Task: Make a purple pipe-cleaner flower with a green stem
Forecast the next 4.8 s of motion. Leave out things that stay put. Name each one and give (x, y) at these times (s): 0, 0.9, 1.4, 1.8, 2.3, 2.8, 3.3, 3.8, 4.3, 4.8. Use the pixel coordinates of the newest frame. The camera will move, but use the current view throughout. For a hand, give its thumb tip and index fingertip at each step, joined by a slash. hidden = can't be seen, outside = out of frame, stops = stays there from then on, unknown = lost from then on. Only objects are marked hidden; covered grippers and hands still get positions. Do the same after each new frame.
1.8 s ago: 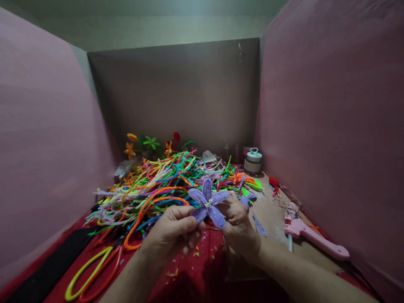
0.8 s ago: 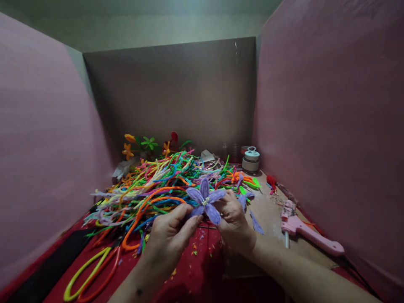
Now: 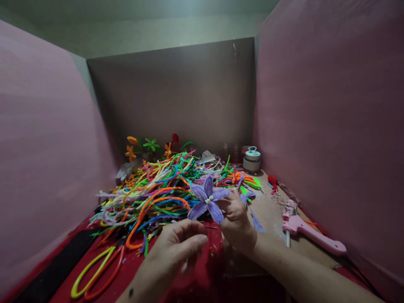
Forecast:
purple pipe-cleaner flower: (208, 200) (210, 198) (208, 199) (209, 198) (206, 200) (205, 206) (209, 204) (208, 206) (206, 207) (206, 209)
left hand: (207, 235)/(206, 234) (223, 212)/(217, 222) (218, 206)/(206, 222) (218, 205)/(207, 220) (177, 203)/(176, 200) (197, 199)/(198, 204) (199, 203)/(202, 211) (198, 206)/(199, 210) (194, 202)/(186, 218) (193, 206)/(191, 207)
right hand: (212, 204)/(205, 212) (210, 206)/(203, 206) (213, 204)/(206, 207) (212, 205)/(206, 206) (207, 205)/(202, 207) (206, 211)/(202, 219) (206, 211)/(199, 214) (206, 211)/(200, 218) (204, 213)/(201, 221) (204, 216)/(201, 224)

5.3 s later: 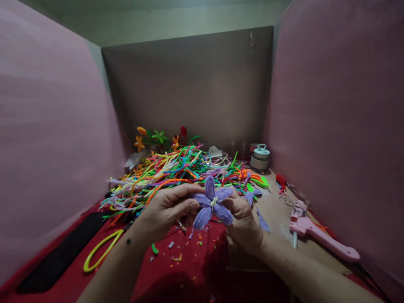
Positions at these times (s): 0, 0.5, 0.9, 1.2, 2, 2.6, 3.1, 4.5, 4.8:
purple pipe-cleaner flower: (212, 203) (213, 204) (212, 206) (210, 207) (211, 208) (210, 211) (206, 221) (202, 233) (200, 231)
left hand: (201, 204)/(207, 196) (199, 210)/(206, 201) (194, 206)/(202, 198) (196, 206)/(202, 194) (197, 209)/(201, 206) (182, 194)/(193, 194) (206, 193)/(202, 204) (210, 209)/(211, 208) (214, 220)/(204, 220)
right hand: (211, 208)/(208, 217) (210, 209)/(207, 217) (209, 211)/(205, 216) (208, 212)/(206, 220) (209, 213)/(208, 221) (207, 216)/(204, 220) (206, 224)/(203, 225) (201, 230)/(203, 233) (202, 231)/(206, 238)

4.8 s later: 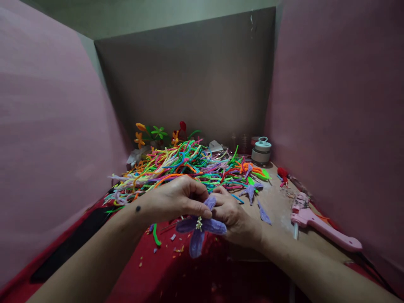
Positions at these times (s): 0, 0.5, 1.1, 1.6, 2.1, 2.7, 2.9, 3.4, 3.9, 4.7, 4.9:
purple pipe-cleaner flower: (199, 224) (201, 218) (210, 196) (223, 175) (219, 176) (218, 178) (215, 178) (215, 180) (213, 176) stops
left hand: (213, 213)/(203, 213) (215, 202)/(206, 206) (193, 170)/(195, 173) (221, 192)/(219, 190) (218, 189)/(212, 201) (214, 198)/(216, 199) (213, 194)/(212, 206) (210, 200)/(212, 208) (211, 194)/(209, 201) stops
right hand: (201, 224)/(205, 230) (206, 215)/(210, 222) (209, 199)/(206, 208) (217, 183)/(216, 185) (216, 187)/(211, 185) (213, 189)/(211, 183) (211, 190)/(207, 187) (210, 193)/(207, 197) (209, 194)/(203, 188) (210, 192)/(204, 187) (212, 189)/(207, 185)

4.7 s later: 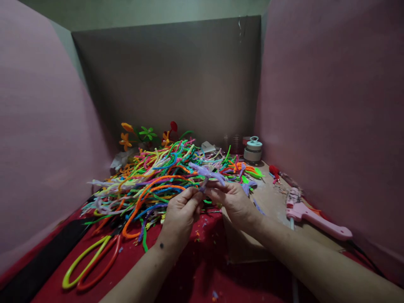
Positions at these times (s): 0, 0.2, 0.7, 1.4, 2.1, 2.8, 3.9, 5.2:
left hand: (205, 192)/(204, 202) (205, 193)/(204, 202) (205, 196)/(207, 204) (206, 192)/(204, 197) (205, 197)/(208, 205) (207, 196)/(208, 202) (204, 200)/(206, 200) (207, 200)/(206, 204)
right hand: (206, 192)/(200, 187) (208, 189)/(203, 185) (207, 190)/(206, 199) (204, 195)/(200, 185) (207, 193)/(205, 195) (207, 194)/(202, 189) (208, 191)/(203, 187) (209, 190)/(203, 186)

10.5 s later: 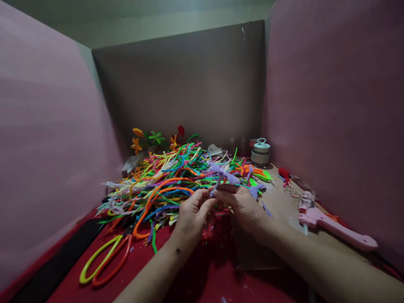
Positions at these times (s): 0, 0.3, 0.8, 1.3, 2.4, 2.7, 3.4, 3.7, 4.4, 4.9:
left hand: (215, 198)/(216, 202) (212, 197)/(213, 201) (212, 198)/(216, 201) (212, 197)/(212, 206) (214, 201)/(218, 210) (216, 202)/(218, 206) (211, 198)/(216, 208) (215, 202)/(216, 203) (211, 200)/(213, 210) (215, 203)/(215, 207)
right hand: (215, 192)/(208, 190) (212, 194)/(207, 192) (212, 194)/(207, 192) (211, 194)/(205, 194) (213, 199)/(207, 194) (214, 196)/(211, 189) (212, 197)/(208, 190) (213, 195)/(212, 192) (211, 195)/(205, 194) (212, 196)/(215, 198)

